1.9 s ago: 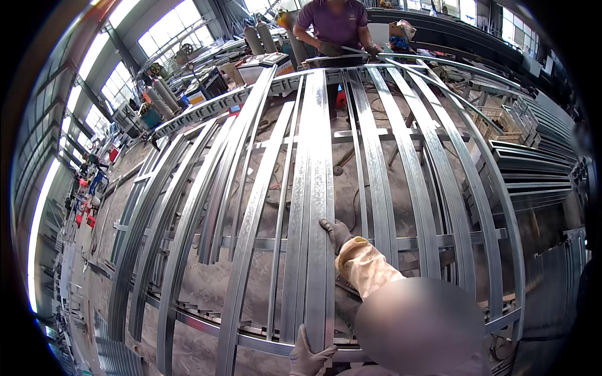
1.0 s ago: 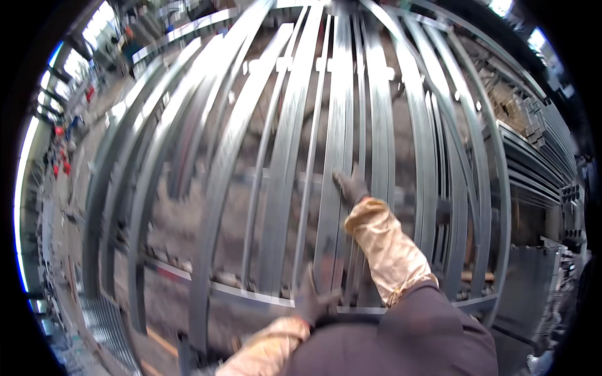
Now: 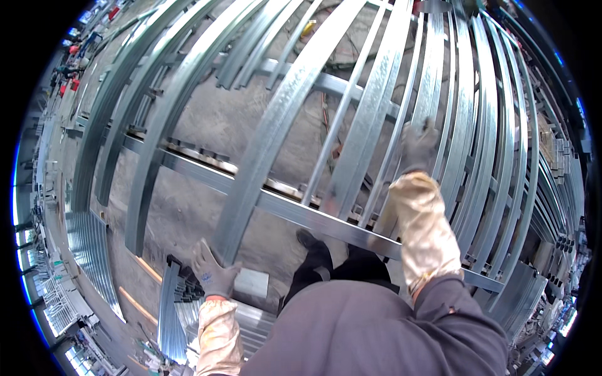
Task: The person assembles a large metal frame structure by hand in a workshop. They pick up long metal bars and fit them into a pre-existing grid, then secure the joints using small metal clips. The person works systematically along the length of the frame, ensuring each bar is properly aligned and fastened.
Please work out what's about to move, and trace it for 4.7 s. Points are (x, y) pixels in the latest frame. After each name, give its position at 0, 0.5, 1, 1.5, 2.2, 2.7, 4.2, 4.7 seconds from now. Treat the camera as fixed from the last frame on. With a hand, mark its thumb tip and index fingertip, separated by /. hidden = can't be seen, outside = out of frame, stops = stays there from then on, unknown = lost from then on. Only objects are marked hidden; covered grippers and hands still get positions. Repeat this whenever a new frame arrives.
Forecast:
long galvanized steel bar: (280, 108) (292, 89) (335, 46) (344, 39) (353, 62) (362, 55) (346, 18) (346, 18)
long galvanized steel bar: (174, 99) (174, 99) (174, 99) (174, 99) (174, 99) (174, 99) (170, 29) (195, 9)
left hand: (237, 265)/(201, 240) (242, 277)/(207, 253) (272, 201)/(246, 179) (293, 192)/(265, 162) (276, 188)/(272, 160) (178, 197)/(160, 181) (136, 187)/(123, 163) (155, 143)/(146, 126)
right hand: (405, 124)/(423, 117) (269, 131)/(277, 137) (318, 72)/(327, 79) (331, 66)/(335, 73) (340, 64)/(354, 69) (346, 63)/(369, 64) (190, 46)/(201, 47) (211, 25)/(221, 29)

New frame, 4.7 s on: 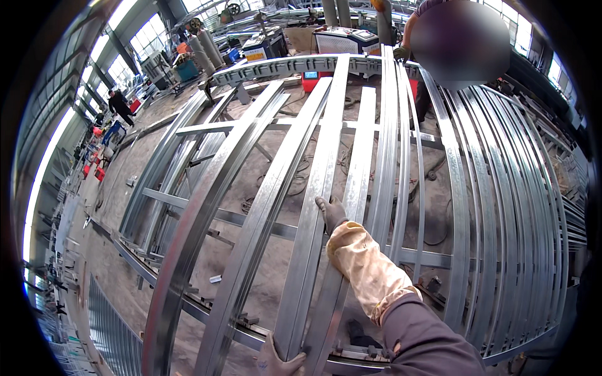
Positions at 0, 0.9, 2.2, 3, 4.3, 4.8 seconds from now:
long galvanized steel bar: (319, 188) (293, 239) (305, 231) (296, 176) stops
long galvanized steel bar: (353, 207) (353, 207) (353, 207) (353, 207) (366, 220) (412, 196)
left hand: (307, 357)/(276, 333) (272, 334)/(248, 312) (221, 343)/(194, 322) outside outside (385, 373)/(367, 350)
right hand: (316, 198)/(322, 200) (300, 239)/(303, 245) (289, 230)/(300, 244) (339, 258)/(351, 242) (334, 293)/(341, 283) (407, 212)/(408, 209)

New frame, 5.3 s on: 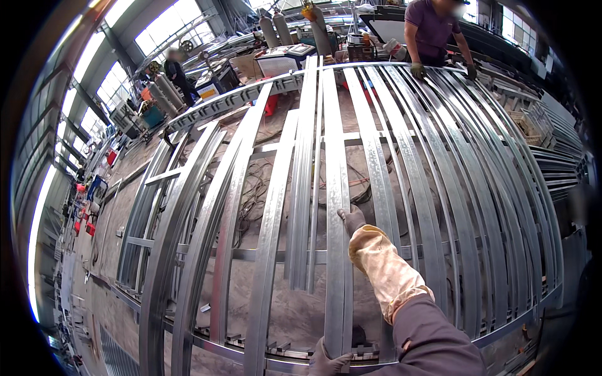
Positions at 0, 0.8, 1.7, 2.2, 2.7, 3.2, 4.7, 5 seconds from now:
long galvanized steel bar: (338, 188) (343, 245) (336, 206) stops
long galvanized steel bar: (271, 211) (271, 211) (263, 282) (267, 255) (267, 203) (266, 192) (219, 243) (219, 243)
long galvanized steel bar: (206, 211) (206, 211) (206, 211) (206, 211) (206, 211) (206, 211) (198, 268) (205, 255)
left hand: (352, 354)/(332, 337) (339, 345)/(327, 328) outside outside (265, 369)/(254, 358) (275, 354)/(260, 339) outside/(178, 363) outside/(179, 371)
right hand: (338, 208)/(339, 206) (348, 306)/(349, 310) (338, 300)/(351, 286) (265, 303)/(273, 301) (265, 221)/(272, 220) (275, 211)/(283, 210) (220, 302)/(227, 295) (190, 301)/(203, 302)

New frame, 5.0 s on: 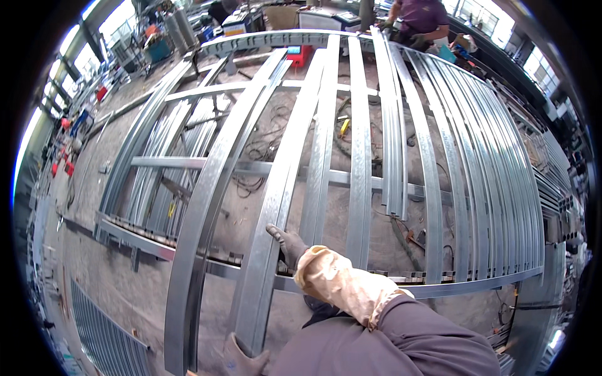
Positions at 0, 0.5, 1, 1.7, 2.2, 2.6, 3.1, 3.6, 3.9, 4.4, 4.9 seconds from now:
long galvanized steel bar: (284, 174) (306, 144) (379, 152) (358, 129) (369, 128) (362, 127) (359, 162) (361, 154) (354, 131) (364, 135) (367, 135)
left hand: (266, 355)/(231, 336) (279, 347)/(245, 328) (294, 337)/(264, 315) (336, 313)/(306, 295) (348, 297)/(314, 281) (346, 288)/(317, 273) (354, 282)/(322, 269) (349, 279)/(319, 264) (347, 281)/(319, 268) (341, 290)/(310, 272) (341, 287)/(311, 270)
right hand: (266, 229)/(271, 233) (276, 244)/(278, 244) (323, 245)/(324, 249) (334, 186)/(328, 190) (353, 174)/(349, 187) (344, 175)/(337, 181) (358, 191)/(350, 173) (356, 187)/(352, 168) (342, 181)/(339, 180) (349, 175)/(342, 179) (349, 175)/(346, 186)

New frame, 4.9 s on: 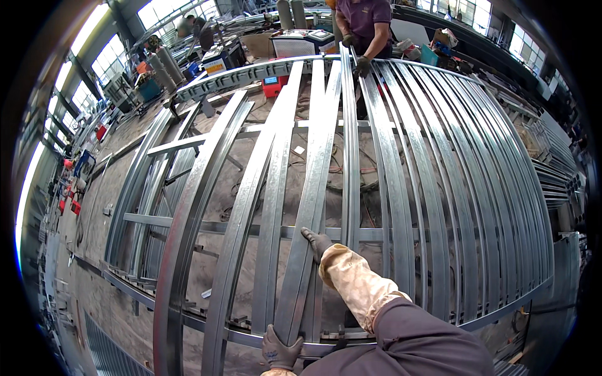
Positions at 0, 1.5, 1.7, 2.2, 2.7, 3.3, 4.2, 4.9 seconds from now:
long galvanized steel bar: (315, 183) (313, 194) (304, 198) (312, 194) (334, 188) (354, 233) (352, 237) (354, 238)
left hand: (300, 341)/(268, 327) (307, 342)/(275, 321) (302, 344)/(269, 324) (311, 337)/(278, 318) (337, 336)/(311, 315) (306, 340)/(298, 322) (297, 367)/(295, 368) (299, 367)/(295, 364)
right hand: (302, 228)/(304, 238) (308, 223)/(319, 229) (298, 227)/(309, 233) (308, 217)/(315, 227) (327, 217)/(332, 224) (351, 244)/(362, 244) (355, 246)/(374, 244) (355, 245)/(372, 245)

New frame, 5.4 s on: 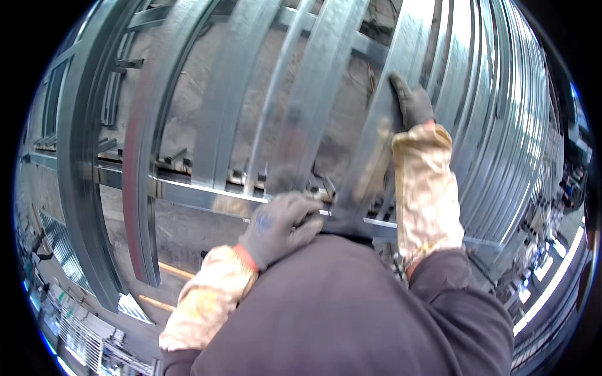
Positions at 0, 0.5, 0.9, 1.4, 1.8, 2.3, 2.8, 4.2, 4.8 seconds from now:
long galvanized steel bar: (403, 70) (408, 72) (409, 53) (417, 3) (417, 3) hidden hidden hidden hidden
long galvanized steel bar: (155, 85) (155, 85) (155, 85) (188, 48) (200, 24) (100, 23) (62, 68) hidden hidden
left hand: (318, 226)/(319, 210) (310, 222)/(307, 205) (248, 237)/(237, 222) (169, 256)/(131, 236) (162, 276)/(124, 249) (110, 314)/(81, 306) (86, 292)/(64, 284) (83, 257)/(82, 237) (78, 261)/(64, 244)
right hand: (393, 76)/(402, 92) (392, 76)/(400, 90) (391, 75)/(404, 82) (203, 95)/(230, 72) (184, 47)/(185, 51) (57, 115)/(68, 111) (50, 129)/(65, 126) (92, 53)/(100, 50) (67, 65)/(85, 53)

